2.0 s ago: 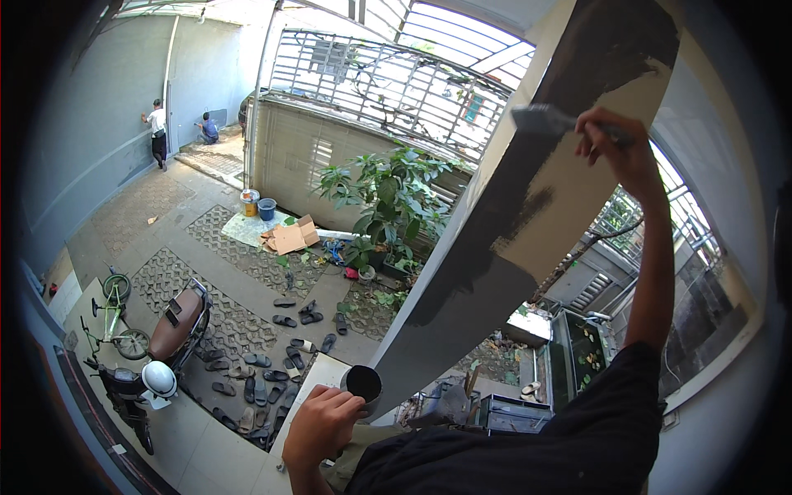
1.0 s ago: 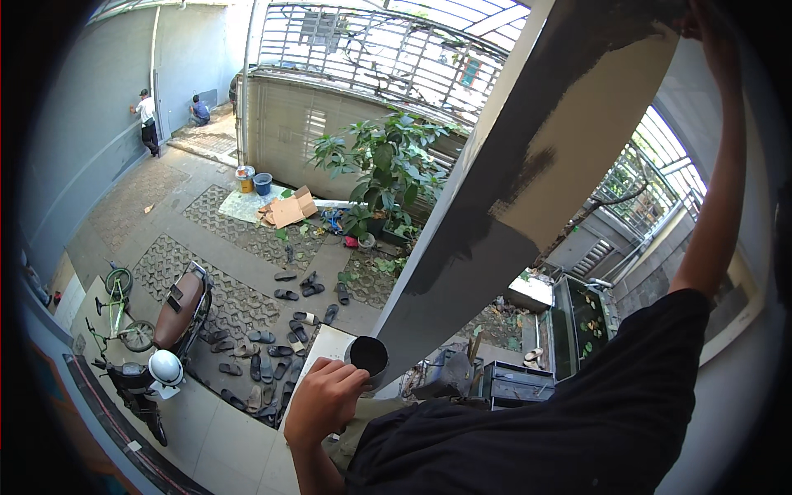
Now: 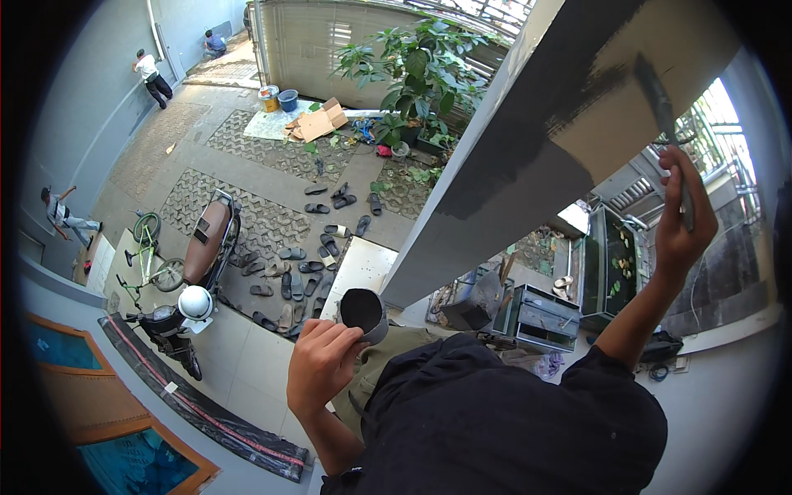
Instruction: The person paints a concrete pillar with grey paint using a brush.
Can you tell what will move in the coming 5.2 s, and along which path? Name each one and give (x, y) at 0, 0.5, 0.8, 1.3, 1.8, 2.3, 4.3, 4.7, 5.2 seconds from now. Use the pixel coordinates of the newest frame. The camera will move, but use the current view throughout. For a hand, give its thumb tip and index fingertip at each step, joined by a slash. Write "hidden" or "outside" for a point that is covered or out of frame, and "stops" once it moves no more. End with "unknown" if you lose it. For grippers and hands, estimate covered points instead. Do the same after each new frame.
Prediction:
grey paintbrush: (666, 127) (411, 237) (447, 279) (429, 263) (450, 257) (439, 272) (551, 186) (589, 153) (658, 148)
grey paint cup: (364, 314) (325, 331) (325, 338) (360, 303) (376, 289) (379, 292) (381, 270) (385, 271) (379, 276)
left hand: (362, 343)/(359, 336) (331, 358)/(325, 352) (329, 365)/(322, 357) (362, 330)/(358, 322) (377, 317)/(376, 306) (380, 318)/(381, 313) (379, 299)/(376, 289) (383, 299)/(377, 291) (378, 303)/(371, 296)
right hand: (670, 169)/(668, 150) (443, 223)/(430, 230) (461, 271)/(461, 286) (462, 288)/(450, 273) (501, 262)/(488, 243) (484, 269)/(469, 255) (578, 212)/(584, 189) (619, 174)/(621, 159) (674, 175)/(679, 165)

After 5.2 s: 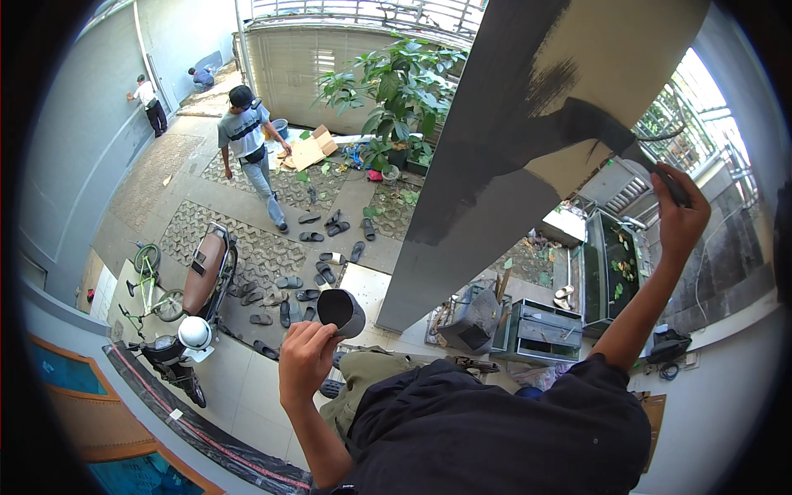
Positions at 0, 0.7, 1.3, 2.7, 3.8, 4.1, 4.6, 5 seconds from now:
grey paintbrush: (631, 150) (522, 203) (652, 167) (573, 171) (711, 159) hidden hidden hidden
grey paint cup: (340, 312) (349, 315) (356, 318) (313, 340) (309, 350) stops
left hand: (341, 338)/(333, 331) (347, 340)/(341, 333) (354, 343)/(348, 335) (307, 360)/(307, 350) (309, 373)/(302, 368) (309, 377)/(301, 373) stops
right hand: (652, 177)/(656, 165) (552, 219)/(557, 206) (664, 219)/(674, 211) (590, 191)/(595, 178) (678, 186)/(674, 163) unknown

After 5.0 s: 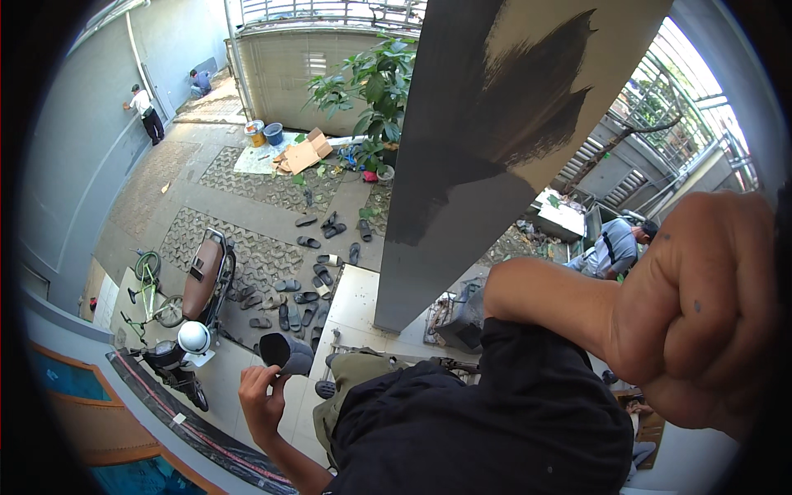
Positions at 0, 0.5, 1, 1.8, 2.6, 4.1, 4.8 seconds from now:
grey paintbrush: hidden (716, 121) (450, 222) (510, 157) (448, 217) hidden (411, 131)
grey paint cup: (285, 354) (291, 350) (289, 355) (290, 356) (289, 361) hidden (281, 334)
left hand: (288, 378)/(279, 374) (293, 374)/(284, 369) (293, 376)/(283, 371) (295, 380)/(285, 375) (294, 384)/(284, 378) (282, 372)/(277, 356) (287, 358)/(277, 351)

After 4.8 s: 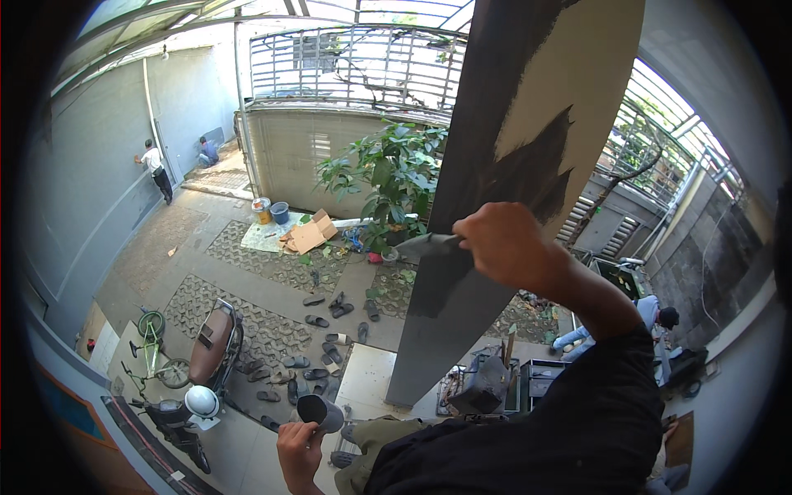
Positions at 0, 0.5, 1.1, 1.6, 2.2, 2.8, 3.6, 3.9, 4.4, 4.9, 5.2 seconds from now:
grey paintbrush: (445, 244) (639, 58) (449, 313) (546, 215) (448, 301) (480, 258) (467, 254) (591, 210) (496, 249) (498, 251) (572, 234)
grey paint cup: (319, 413) (322, 410) (318, 427) (322, 430) (328, 430) (332, 427) (331, 424) (331, 425) (335, 420) stops
left hand: (324, 435)/(316, 429) (326, 432)/(318, 426) (324, 447)/(316, 442) (328, 450)/(319, 445) (333, 452)/(325, 446) (336, 448)/(329, 442) (335, 444)/(327, 439) (335, 446)/(327, 440) (336, 442)/(330, 436) stops
right hand: (470, 244)/(473, 241) (660, 97)/(663, 85) (473, 322)/(473, 313) (570, 245)/(570, 229) (464, 304)/(457, 289) (499, 282)/(496, 266) (503, 280)/(499, 262) (601, 249)/(607, 231) (517, 273)/(519, 259) (517, 278)/(519, 265) (583, 275)/(591, 259)

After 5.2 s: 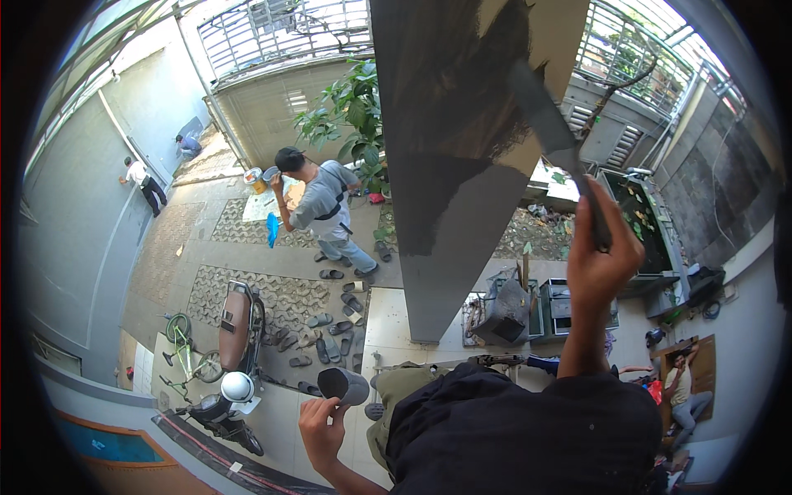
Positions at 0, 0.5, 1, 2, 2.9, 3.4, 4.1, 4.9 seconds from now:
grey paintbrush: (563, 151) (567, 152) (586, 139) (564, 62) (491, 141) (474, 149) (448, 163) hidden
left hand: (346, 406)/(338, 403) (347, 413)/(337, 408) (348, 415)/(339, 411) (347, 411)/(337, 408) (350, 403)/(340, 400) (347, 397)/(345, 388) stops
right hand: (583, 202)/(591, 180) (592, 197)/(598, 179) (607, 187)/(614, 169) (596, 100)/(600, 81) (513, 139)/(515, 132) unknown

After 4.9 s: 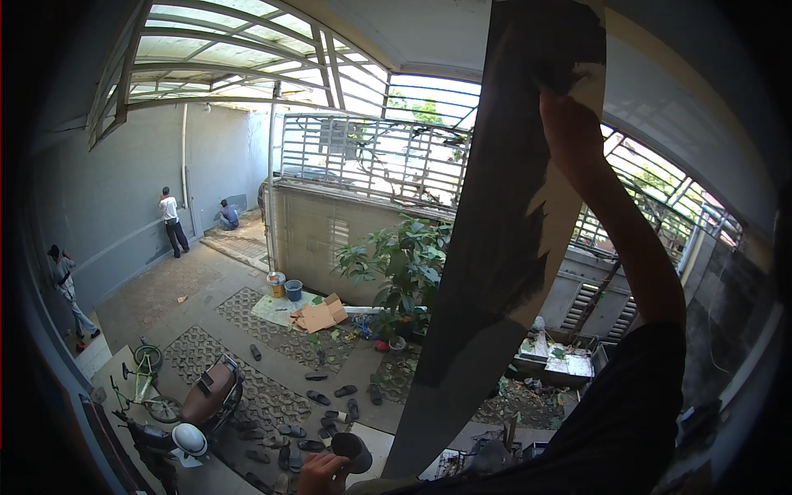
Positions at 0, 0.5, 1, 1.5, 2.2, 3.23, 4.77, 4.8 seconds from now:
grey paintbrush: (548, 82) (488, 306) (544, 2) (491, 241) (560, 27) (514, 91) (571, 215) (548, 249)
grey paint cup: (351, 452) (351, 455) (355, 455) (348, 453) (361, 455) (356, 453) (340, 462) (338, 462)
left hand: (347, 468)/(348, 463) (344, 471)/(346, 463) (348, 471)/(350, 464) (350, 472)/(347, 466) (352, 472)/(355, 466) (350, 470)/(352, 463) (341, 484)/(334, 476) (339, 483)/(333, 475)
right hand: (553, 113)/(547, 99) (501, 310)/(501, 308) outside (508, 265)/(506, 256) (569, 31)/(577, 27) (526, 78)/(533, 73) (546, 273)/(542, 262) (546, 273)/(542, 262)

